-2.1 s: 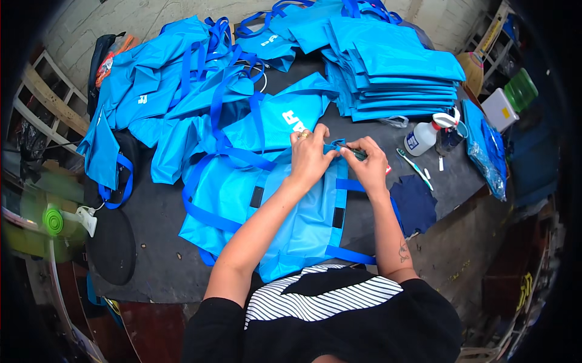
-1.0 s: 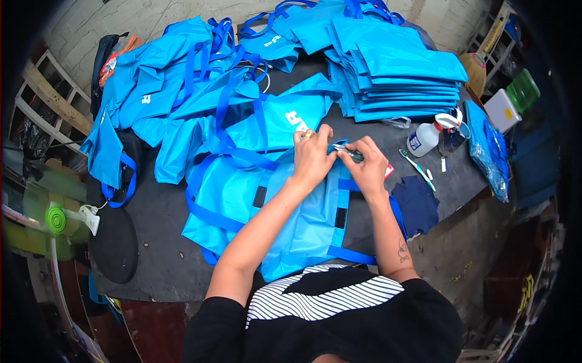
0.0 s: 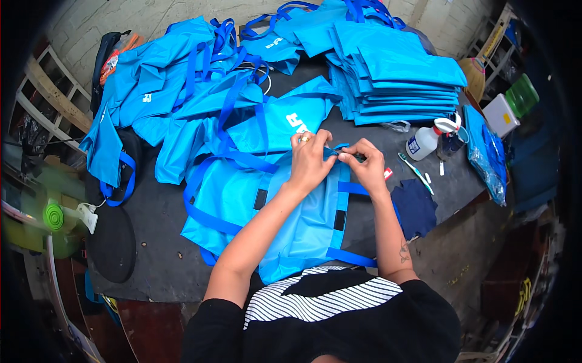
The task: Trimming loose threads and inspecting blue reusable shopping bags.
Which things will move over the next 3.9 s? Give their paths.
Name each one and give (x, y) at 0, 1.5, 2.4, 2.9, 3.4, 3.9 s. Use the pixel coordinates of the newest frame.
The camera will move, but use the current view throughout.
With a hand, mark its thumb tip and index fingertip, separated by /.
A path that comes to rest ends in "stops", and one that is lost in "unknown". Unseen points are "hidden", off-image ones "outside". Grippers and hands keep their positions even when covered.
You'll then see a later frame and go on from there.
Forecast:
green thread snips: (355, 156) (360, 143) (352, 130) (319, 140) (361, 156) (360, 153)
left hand: (332, 156)/(328, 141) (314, 147)/(314, 133) (306, 130)/(306, 136) (308, 127)/(305, 132) (342, 144)/(339, 130) (338, 153)/(330, 146)
right hand: (341, 157)/(346, 151) (347, 145)/(347, 136) (350, 136)/(357, 124) (324, 146)/(326, 141) (354, 152)/(359, 143) (354, 154)/(362, 148)

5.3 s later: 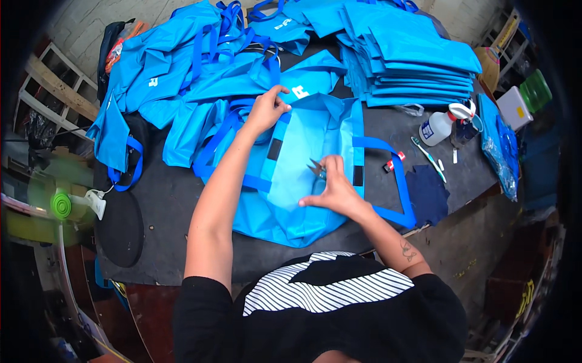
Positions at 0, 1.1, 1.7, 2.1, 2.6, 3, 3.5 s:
green thread snips: (318, 170) (345, 213) (328, 178) (312, 168) (320, 170) (351, 157) (341, 169)
left hand: (287, 107)/(285, 95) (285, 186)/(279, 162) (293, 171)/(295, 166) (295, 163)/(293, 146) (297, 165)/(295, 148) (308, 172)/(307, 152) (331, 171)/(326, 171)
right hand: (301, 203)/(322, 166) (343, 203)/(339, 198) (329, 183)/(331, 169) (316, 174)/(318, 162) (315, 173)/(320, 165) (344, 160)/(346, 150) (336, 176)/(337, 165)

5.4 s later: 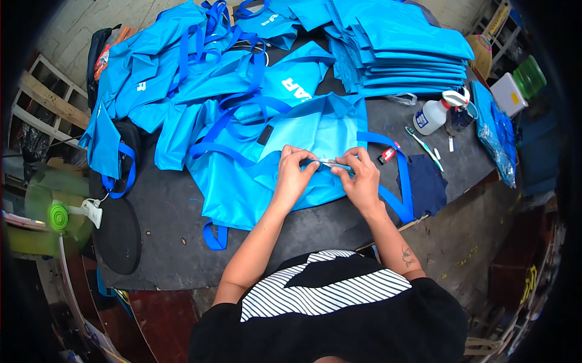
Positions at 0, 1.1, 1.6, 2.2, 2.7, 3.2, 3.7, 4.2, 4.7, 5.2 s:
blue tote bag with white logo: (282, 163) (281, 171) (279, 170) (265, 196) (226, 221) (202, 131) (166, 26) (241, 94) (251, 101) (256, 105)
green thread snips: (336, 166) (387, 137) (406, 136) (406, 145) (406, 153) stops
left hand: (317, 165)/(315, 158) (343, 250)/(347, 245) (233, 218)/(217, 200) (230, 294)/(238, 292) (108, 303)/(102, 288) (78, 25)/(86, 10) unknown
right hand: (337, 166)/(341, 161) (367, 146)/(382, 138) (398, 146)/(409, 136) (228, 69)/(235, 71) (180, 170)/(186, 171) (202, 54)/(222, 72) unknown

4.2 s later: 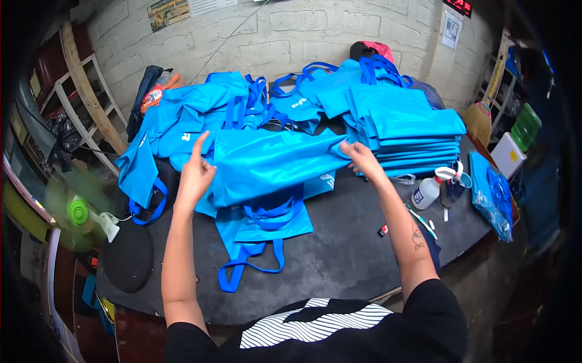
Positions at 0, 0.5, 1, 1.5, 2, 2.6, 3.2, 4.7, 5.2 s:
blue tote bag with white logo: (273, 168) (278, 175) (283, 179) (264, 73) (237, 27) (286, 188) (296, 197) (286, 228) (287, 232)
left hand: (217, 170)/(209, 142) (236, 199)/(214, 174) (216, 181)/(211, 172) (87, 59)/(100, 43) (89, 23)/(89, 11) (234, 245)/(232, 228) (232, 240)/(231, 236) (221, 257)/(218, 254) (213, 268)/(205, 262)
right hand: (342, 146)/(346, 153) (351, 154)/(358, 147) (360, 160)/(361, 140) (418, 18)/outside outside (358, 226)/(356, 203) (370, 210)/(370, 209) (365, 233)/(370, 236) (359, 252)/(359, 253)

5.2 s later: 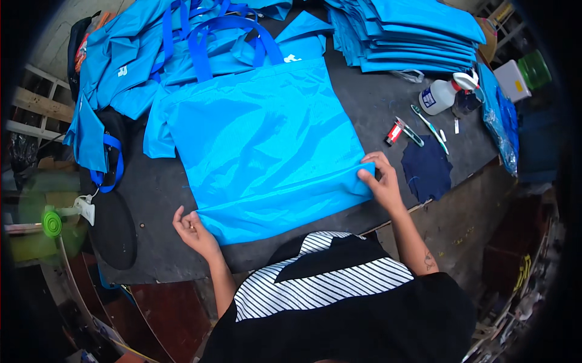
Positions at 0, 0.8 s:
left hand: (192, 214)/(181, 209) (301, 209)/(291, 181)
right hand: (363, 169)/(362, 167) (335, 177)/(330, 154)

